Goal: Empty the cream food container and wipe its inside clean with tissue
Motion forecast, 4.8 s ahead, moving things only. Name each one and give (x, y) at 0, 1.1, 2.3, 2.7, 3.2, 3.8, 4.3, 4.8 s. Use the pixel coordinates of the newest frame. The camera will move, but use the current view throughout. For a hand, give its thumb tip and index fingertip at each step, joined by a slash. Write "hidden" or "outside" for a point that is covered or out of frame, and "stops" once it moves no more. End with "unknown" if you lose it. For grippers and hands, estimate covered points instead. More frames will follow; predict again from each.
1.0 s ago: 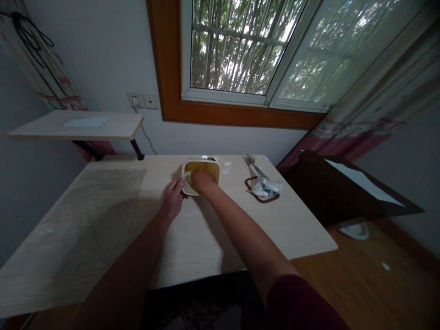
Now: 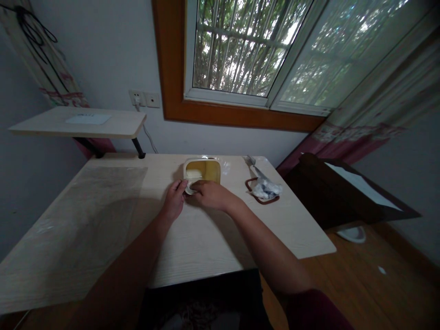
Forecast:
right hand: (195, 194)/(193, 193) (186, 199)/(191, 187) (184, 197)/(191, 186) (187, 196)/(193, 187) stops

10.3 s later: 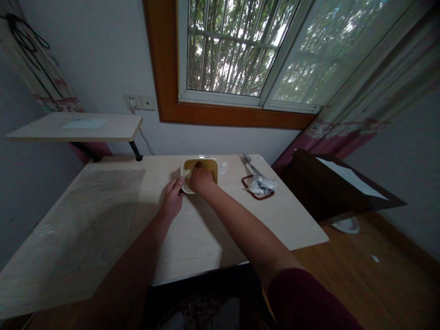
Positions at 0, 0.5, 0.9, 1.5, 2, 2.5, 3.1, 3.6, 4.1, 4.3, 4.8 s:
left hand: (184, 179)/(186, 180) (187, 180)/(187, 184) (185, 180)/(185, 184) (183, 181)/(180, 185) (183, 181)/(178, 185) stops

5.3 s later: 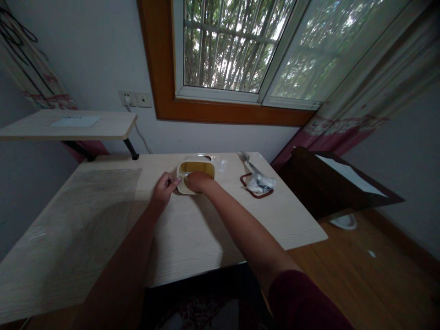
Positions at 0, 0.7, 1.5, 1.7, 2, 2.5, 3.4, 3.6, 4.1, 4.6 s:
small white tissue: (185, 177) (185, 189) (187, 191) (184, 191) (185, 191) (197, 187) (191, 185) stops
right hand: (187, 182)/(190, 183) (191, 192)/(188, 190) (194, 194)/(192, 192) (191, 194)/(189, 192) (194, 197)/(193, 194) (205, 197)/(201, 193) (196, 199)/(192, 187) stops

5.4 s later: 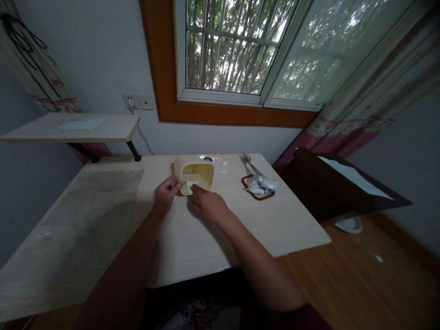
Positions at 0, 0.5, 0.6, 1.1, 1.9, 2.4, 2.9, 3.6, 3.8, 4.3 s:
small white tissue: (190, 186) (182, 189) (183, 189) (192, 186) (185, 187) (183, 188) (189, 185) (180, 188) (193, 184) (189, 186)
left hand: (183, 183)/(172, 192) (182, 182)/(174, 192) (181, 182)/(174, 190) (183, 181)/(176, 184) stops
right hand: (194, 204)/(192, 187) (184, 206)/(181, 185) (184, 206)/(181, 186) (198, 201)/(193, 186) (192, 204)/(187, 187) (187, 205)/(184, 188) (194, 202)/(191, 186) (188, 204)/(184, 188) (198, 200)/(193, 185) (195, 202)/(190, 186)

